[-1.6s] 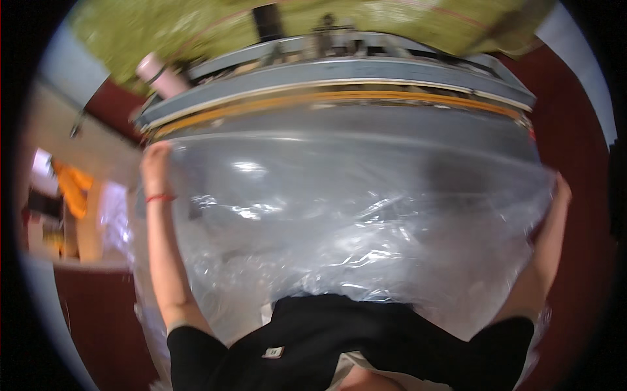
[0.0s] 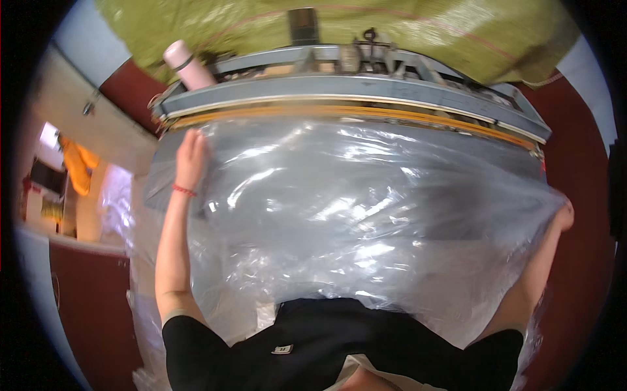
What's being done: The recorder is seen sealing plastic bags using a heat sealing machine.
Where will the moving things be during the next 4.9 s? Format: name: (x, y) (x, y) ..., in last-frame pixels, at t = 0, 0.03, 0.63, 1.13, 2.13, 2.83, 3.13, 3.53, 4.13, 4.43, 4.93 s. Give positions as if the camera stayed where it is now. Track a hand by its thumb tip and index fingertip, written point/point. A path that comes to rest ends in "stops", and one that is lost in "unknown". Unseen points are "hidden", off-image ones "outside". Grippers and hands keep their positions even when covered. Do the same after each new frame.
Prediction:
large clear plastic bag: (353, 215) (346, 217) (318, 238) (348, 265) (404, 242) (358, 244) (365, 236) (369, 235) (384, 233) (372, 211) (372, 206)
left hand: (196, 136)/(198, 140) (199, 140)/(202, 144) (190, 210)/(190, 203) (145, 209)/(149, 200) (367, 215)/(374, 183) (179, 205)/(188, 210) (266, 206)/(261, 203) (275, 180)/(270, 179) (259, 145)/(261, 147) (213, 118)/(216, 124) (204, 117)/(209, 119)
right hand: (564, 190)/(565, 191) (569, 192)/(572, 195) (287, 159)/(291, 159) (565, 224)/(564, 227) (548, 205)/(550, 210) (549, 201)/(551, 205) (548, 201)/(551, 206) (551, 202)/(553, 206) (568, 200)/(564, 197) (527, 149)/(526, 151) (524, 142)/(526, 144)

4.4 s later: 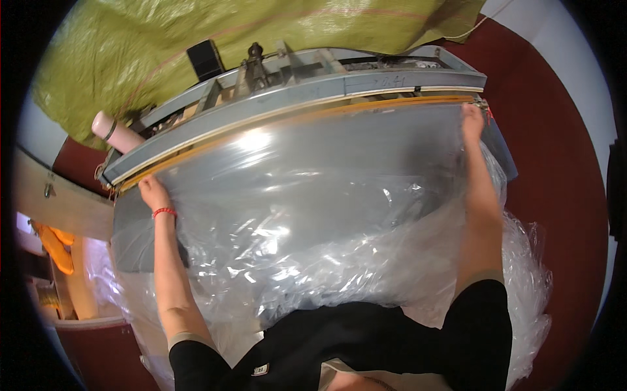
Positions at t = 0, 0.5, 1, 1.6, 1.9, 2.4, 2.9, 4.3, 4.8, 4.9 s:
large clear plastic bag: (313, 220) (311, 215) (320, 225) (291, 279) (266, 281) (281, 240) (291, 239) (377, 217) (399, 242) (374, 262)
left hand: (149, 174)/(154, 179) (143, 175)/(148, 176) (162, 180)/(168, 187) (191, 229)/(183, 226) (181, 229)/(171, 230) (191, 249)/(183, 243) (162, 220)/(147, 210) (462, 283)/(465, 270) (380, 371)/(418, 349) (318, 388)/(365, 364)
right hand: (467, 103)/(467, 105) (461, 97)/(464, 99) (504, 129)/(504, 131) (231, 205)/(214, 189) (198, 224)/(195, 224) (401, 105)/(398, 105) (505, 141)/(507, 142) (501, 139)/(501, 144) stops

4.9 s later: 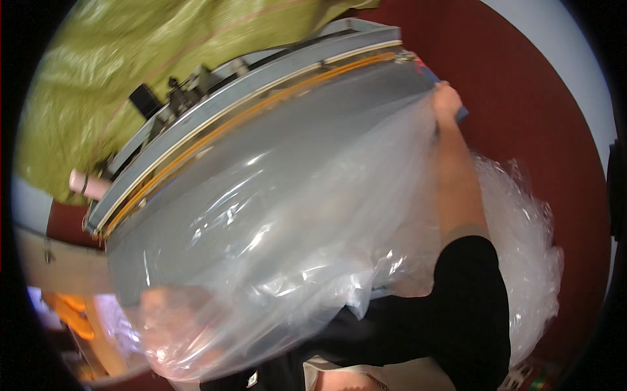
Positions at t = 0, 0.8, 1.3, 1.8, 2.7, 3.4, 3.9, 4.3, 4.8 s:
large clear plastic bag: (313, 235) (241, 270) (273, 231) (261, 238) (263, 213) (259, 198) (243, 227) (238, 252) (303, 221)
left hand: (225, 346)/(254, 319) (108, 338)/(107, 331) (128, 274)/(122, 262) (154, 252)/(149, 243) (117, 229)/(121, 231) (114, 226)/(118, 225) (105, 251)/(103, 250) (140, 283)/(132, 278) (189, 300)/(182, 296)
right hand: (440, 84)/(443, 88) (442, 81)/(447, 85) (443, 83)/(447, 86) (447, 82)/(451, 85) (433, 57)/(435, 62) (410, 55)/(412, 58) (241, 86)/(244, 76) (308, 116)/(316, 114) (417, 98)/(425, 103)

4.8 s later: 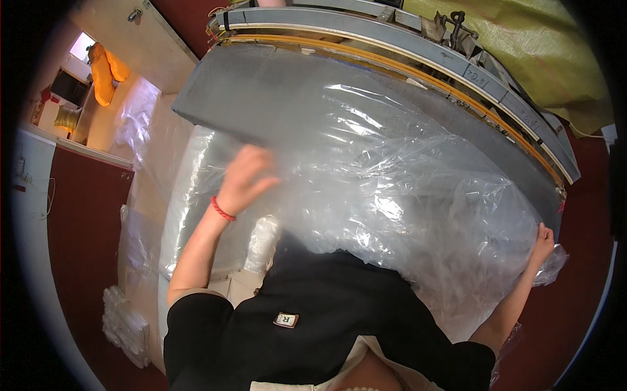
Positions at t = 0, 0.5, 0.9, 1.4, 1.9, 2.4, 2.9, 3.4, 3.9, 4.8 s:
large clear plastic bag: (392, 200) (394, 188) (394, 193) (391, 195) (406, 188) (411, 202) (417, 186) (413, 169) (413, 172) (399, 218)
left hand: (271, 175)/(269, 165) (258, 84)/(261, 91) (292, 78)/(298, 81) (294, 100)/(302, 101) (319, 63)/(317, 63) (343, 72)/(341, 67) (295, 42)/(297, 47) (276, 39)/(272, 43) (286, 56)/(275, 52) (367, 128)/(365, 102)
right hand: (543, 224)/(542, 232) (543, 224)/(542, 232) (543, 225)/(542, 233) (543, 225)/(542, 232) (543, 227)/(542, 234) (542, 263)/(538, 268) (553, 191)/(551, 192) (546, 165)/(546, 169) (546, 190)/(544, 197) (406, 91)/(398, 92)

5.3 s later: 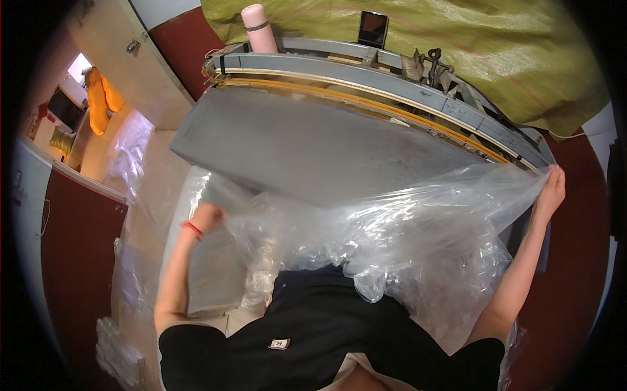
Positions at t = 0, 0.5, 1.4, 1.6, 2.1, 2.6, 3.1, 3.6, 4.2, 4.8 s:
large clear plastic bag: (402, 244) (402, 246) (358, 215) (378, 221) (417, 238) (443, 249) (418, 241) (405, 233) (378, 219) (367, 217)
left hand: (214, 215)/(216, 214) (260, 217)/(257, 203) (213, 134)/(209, 122) (216, 113)/(211, 103) (404, 275)/(408, 270) (418, 269)/(426, 274) (384, 291)/(388, 272) (325, 206)/(309, 170) (140, 134)/(142, 136) (276, 152)/(280, 129)
right hand: (555, 168)/(551, 163) (553, 209)/(548, 207) (546, 240)/(546, 244) (543, 242)/(545, 236) (544, 234)/(542, 241) (542, 232)/(540, 237) (543, 233)/(542, 238) (543, 232)/(542, 237) (543, 232)/(542, 237) (545, 237)/(544, 241)

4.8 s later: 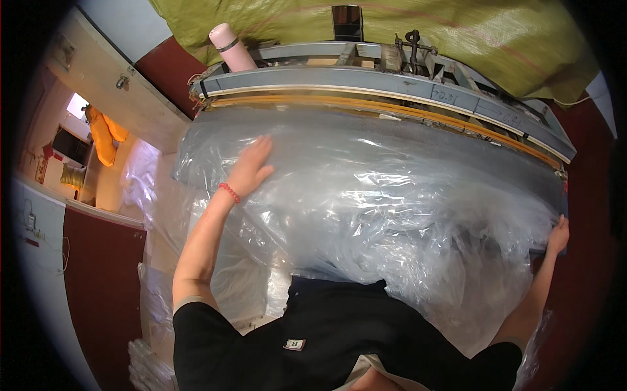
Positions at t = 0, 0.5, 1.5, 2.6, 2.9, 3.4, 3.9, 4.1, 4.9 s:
large clear plastic bag: (377, 215) (391, 219) (413, 197) (378, 214) (409, 233) (399, 229) (404, 226) (408, 227) (410, 207)
left hand: (269, 168)/(269, 144) (284, 132)/(280, 131) (240, 97)/(240, 103) (240, 177)/(231, 152) (289, 201)/(284, 172) (261, 169)/(260, 158) (283, 122)/(280, 123) (288, 122)/(283, 116) (257, 98)/(259, 102)
right hand: (563, 216)/(562, 220) (586, 248)/(584, 242) (551, 160)/(551, 165) (493, 168)/(496, 171) (545, 218)/(546, 224) (545, 217)/(546, 223) (546, 219)/(547, 225) (549, 225)/(549, 231) (536, 150)/(535, 154)

